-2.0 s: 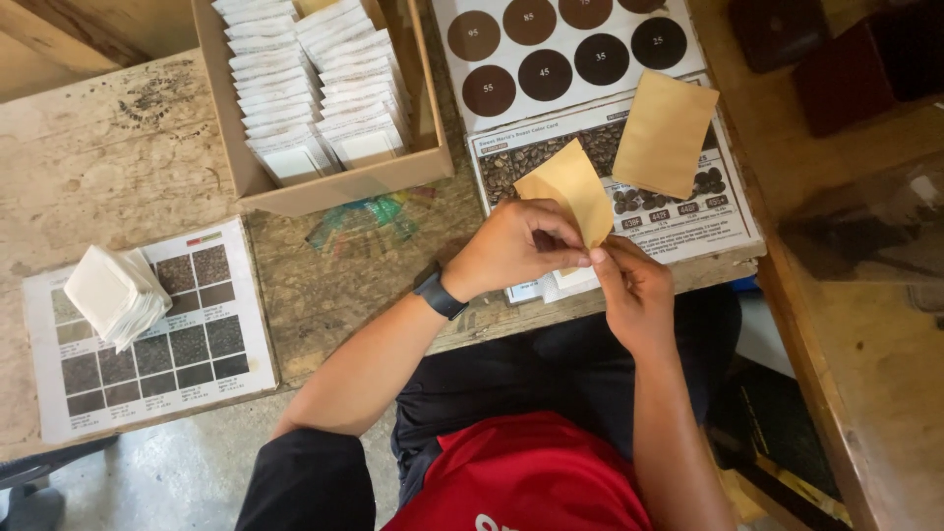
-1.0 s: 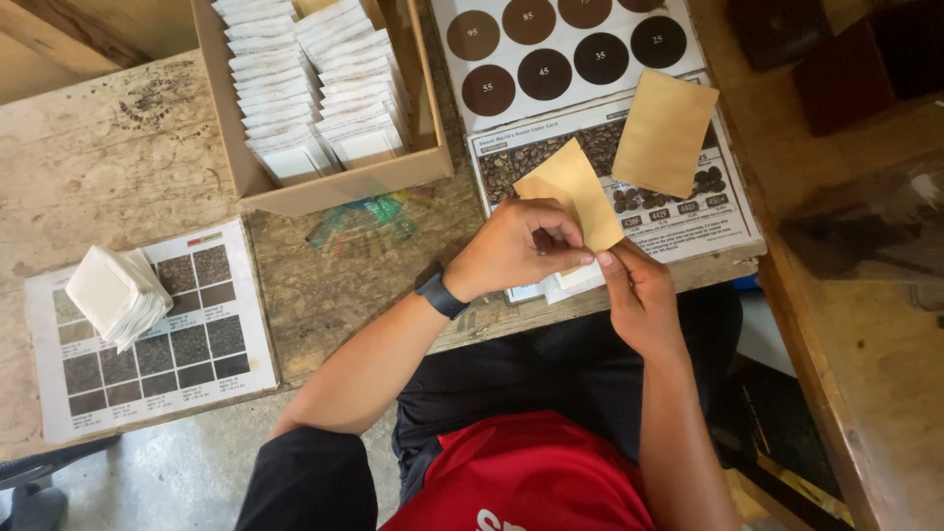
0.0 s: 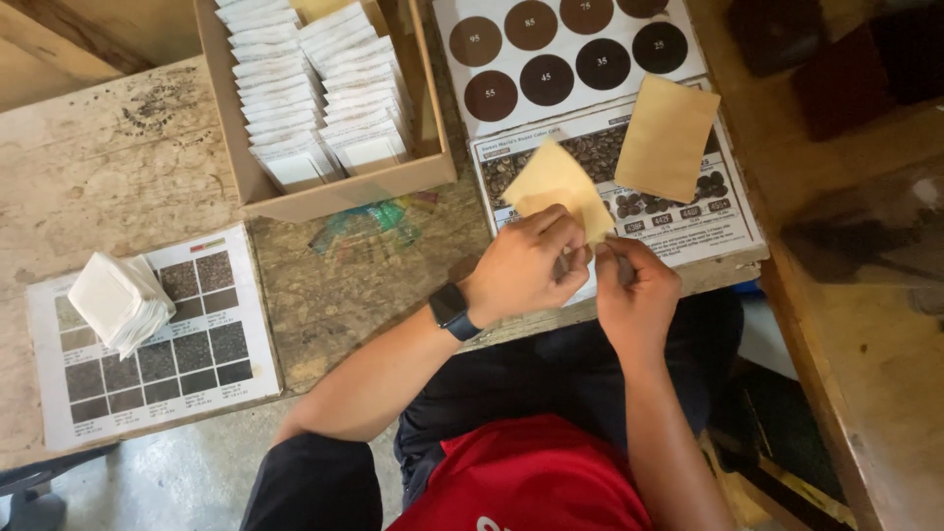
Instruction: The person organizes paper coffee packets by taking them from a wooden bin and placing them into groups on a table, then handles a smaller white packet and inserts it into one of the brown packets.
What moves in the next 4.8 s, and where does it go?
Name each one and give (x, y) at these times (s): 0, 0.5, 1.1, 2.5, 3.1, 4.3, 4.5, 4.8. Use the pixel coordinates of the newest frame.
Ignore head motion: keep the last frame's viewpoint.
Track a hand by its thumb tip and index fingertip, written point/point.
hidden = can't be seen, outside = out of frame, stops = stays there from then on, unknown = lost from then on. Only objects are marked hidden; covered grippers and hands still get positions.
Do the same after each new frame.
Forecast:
brown paper coffee packet: (559, 195) (589, 212) (574, 254) (548, 172) (562, 176) (553, 176) (551, 178) (545, 181)
small white filter packet: (584, 288) (590, 296) (597, 308) (622, 190) hidden (615, 189) stops
left hand: (575, 251)/(569, 254) (579, 266)/(583, 236) (575, 287)/(602, 210) (491, 150)/(512, 158) (498, 156)/(521, 158) (579, 226)/(573, 229) stops
right hand: (605, 248)/(596, 251) (615, 248)/(611, 257) (604, 257)/(610, 268) (627, 189)/(629, 173) (609, 205)/(626, 183) (576, 238)/(572, 222) (572, 238)/(573, 222) (568, 236)/(573, 222)

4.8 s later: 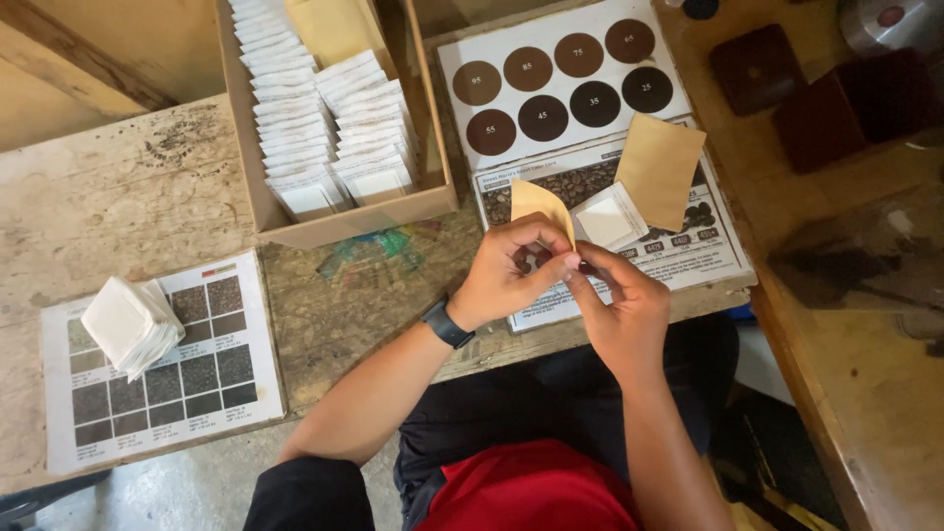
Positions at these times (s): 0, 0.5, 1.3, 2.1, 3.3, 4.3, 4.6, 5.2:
brown paper coffee packet: (543, 212) (544, 212) (540, 212) (537, 212) (544, 215) (554, 237) (550, 229) (591, 242)
left hand: (577, 258)/(571, 258) (576, 255)/(573, 253) (575, 257)/(571, 257) (569, 257)/(557, 265) (570, 251)/(559, 256) (577, 272)/(563, 276) (575, 267)/(569, 269) (582, 268)/(568, 182)
right hand: (565, 264)/(569, 251) (567, 271)/(572, 251) (579, 268)/(571, 249) (577, 269)/(581, 256) (575, 265)/(573, 252) (584, 267)/(578, 253) (590, 256)/(581, 255) (614, 261)/(611, 252)

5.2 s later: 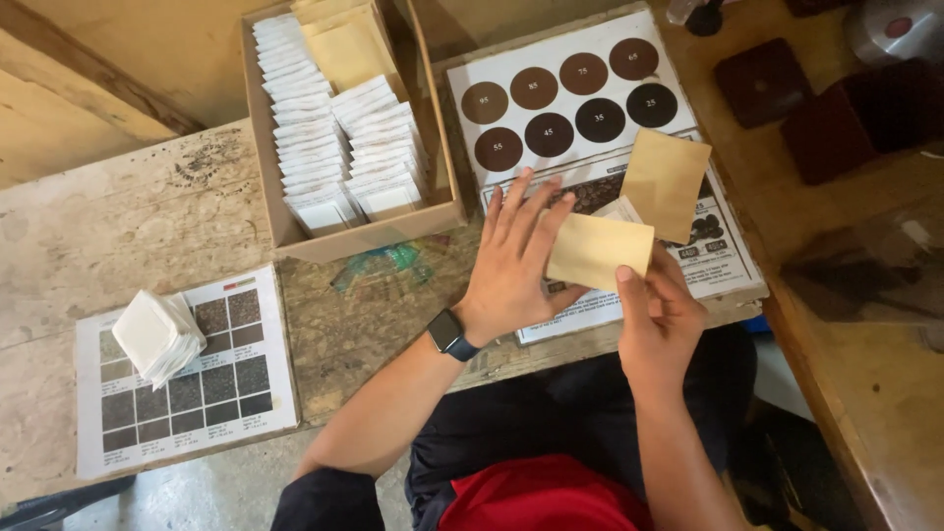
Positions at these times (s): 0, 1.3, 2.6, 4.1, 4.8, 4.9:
brown paper coffee packet: (596, 252) (588, 280) (593, 273) (602, 244) (523, 241) (522, 242)
left hand: (588, 278)/(571, 193) (581, 277)/(585, 228) (571, 270)/(568, 205) (567, 293)/(543, 172) (490, 225)/(519, 168) (487, 223)/(517, 171)
right hand: (619, 270)/(616, 261) (562, 297)/(579, 256) (573, 298)/(583, 288) (614, 261)/(608, 254) (534, 290)/(523, 267) (555, 298)/(542, 277)

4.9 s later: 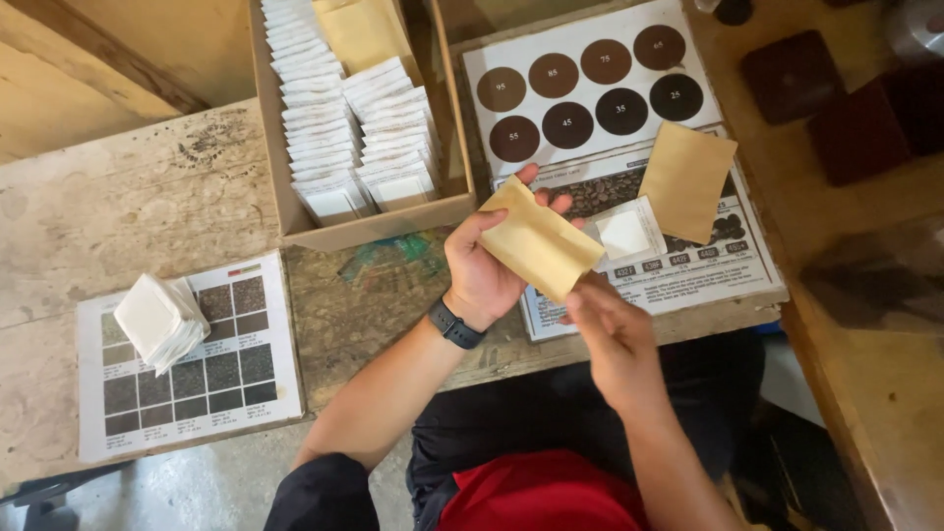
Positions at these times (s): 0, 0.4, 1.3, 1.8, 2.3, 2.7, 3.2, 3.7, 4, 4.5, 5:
brown paper coffee packet: (538, 240) (532, 235) (557, 214) (567, 219) (573, 223) (577, 225) (580, 220) (584, 220) (582, 189) (592, 194) (590, 195)
small white filter packet: (622, 235) (622, 235) (647, 256) (653, 278) (654, 266) (670, 265) (688, 255) (693, 253) (680, 260) (696, 261) (697, 261)
left hand: (503, 220)/(536, 166) (491, 194)/(531, 176) (514, 168)/(550, 153) (524, 174)/(553, 157) (533, 183)/(560, 157) (546, 197)/(564, 158) (556, 209)/(559, 152) (578, 212)/(584, 147) (594, 213)/(606, 173) (599, 210)/(626, 190) (601, 215)/(622, 196)
right hand: (572, 300)/(559, 278) (671, 246)/(678, 248) (675, 261)/(684, 263) (673, 280)/(673, 268) (648, 274)/(666, 254) (650, 274)/(677, 251) (668, 265)/(696, 242) (670, 264)/(697, 241) (652, 259)/(682, 249) (649, 251)/(687, 255) (650, 254)/(689, 254)

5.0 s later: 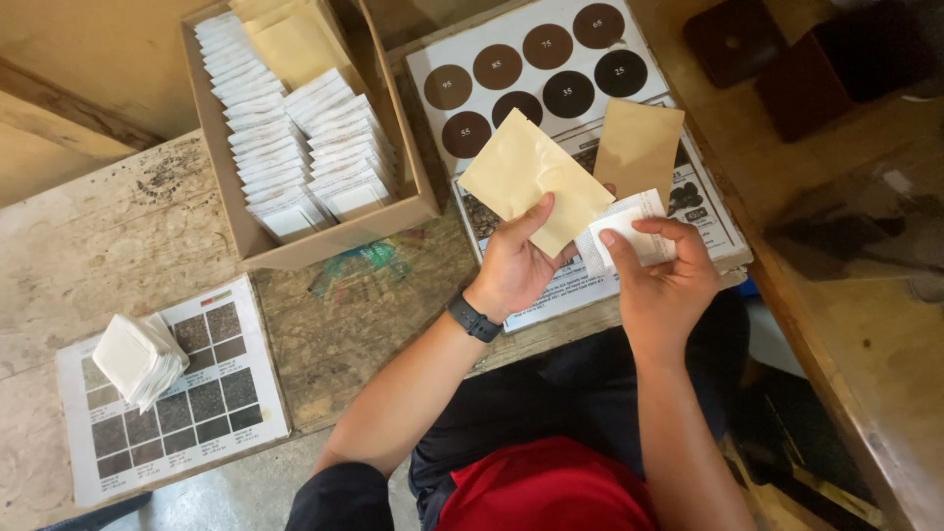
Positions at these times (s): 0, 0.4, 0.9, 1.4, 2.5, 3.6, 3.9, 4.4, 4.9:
brown paper coffee packet: (535, 181) (544, 187) (569, 185) (529, 207) (518, 202) stops
small white filter packet: (624, 235) (629, 241) (637, 253) (567, 271) (561, 271) (564, 272) (566, 273) (567, 271) (574, 267)
left hand: (548, 200)/(568, 179) (563, 199)/(573, 177) (549, 196)/(601, 192) (538, 203)/(581, 179) (537, 217)/(569, 190) (538, 219)/(569, 191) (538, 220)/(568, 190) (541, 222)/(569, 193) (547, 228)/(573, 196)
right hand: (597, 233)/(635, 227) (592, 233)/(630, 220) (618, 235)/(628, 242) (556, 261)/(544, 268) (575, 257)/(559, 255) (578, 259)/(562, 259) (581, 261)/(567, 260) (579, 260)/(569, 262) (584, 251)/(573, 253)

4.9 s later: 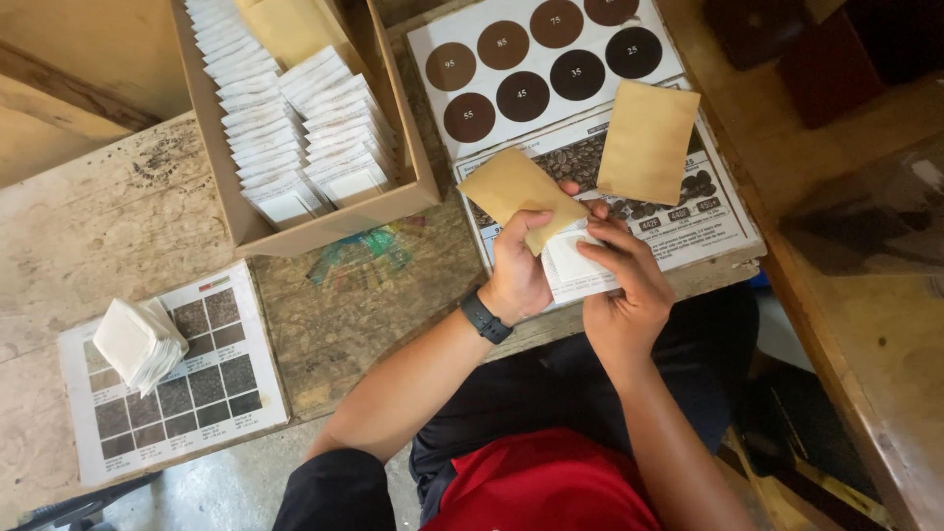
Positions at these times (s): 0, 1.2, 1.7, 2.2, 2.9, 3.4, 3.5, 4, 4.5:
brown paper coffee packet: (521, 196) (517, 205) (530, 207) (580, 198) (567, 200) (573, 199) (578, 194) (554, 207) (533, 203)
small white filter packet: (578, 261) (590, 252) (604, 258) (644, 245) (640, 236) (646, 236) (651, 235) (564, 243) (526, 259)
left hand: (552, 218)/(579, 184) (560, 223)/(578, 184) (548, 228)/(567, 210) (563, 196)/(607, 191) (581, 201)/(581, 183) (595, 206)/(595, 191) (591, 204)/(603, 197) (544, 186)/(589, 190) (536, 187)/(572, 187)
right hand: (589, 244)/(577, 246) (605, 276)/(592, 214) (579, 239)/(596, 227) (615, 219)/(631, 215) (607, 221)/(639, 204) (613, 219)/(633, 207) (621, 215)/(638, 205) (565, 246)/(555, 247) (528, 261)/(525, 263)

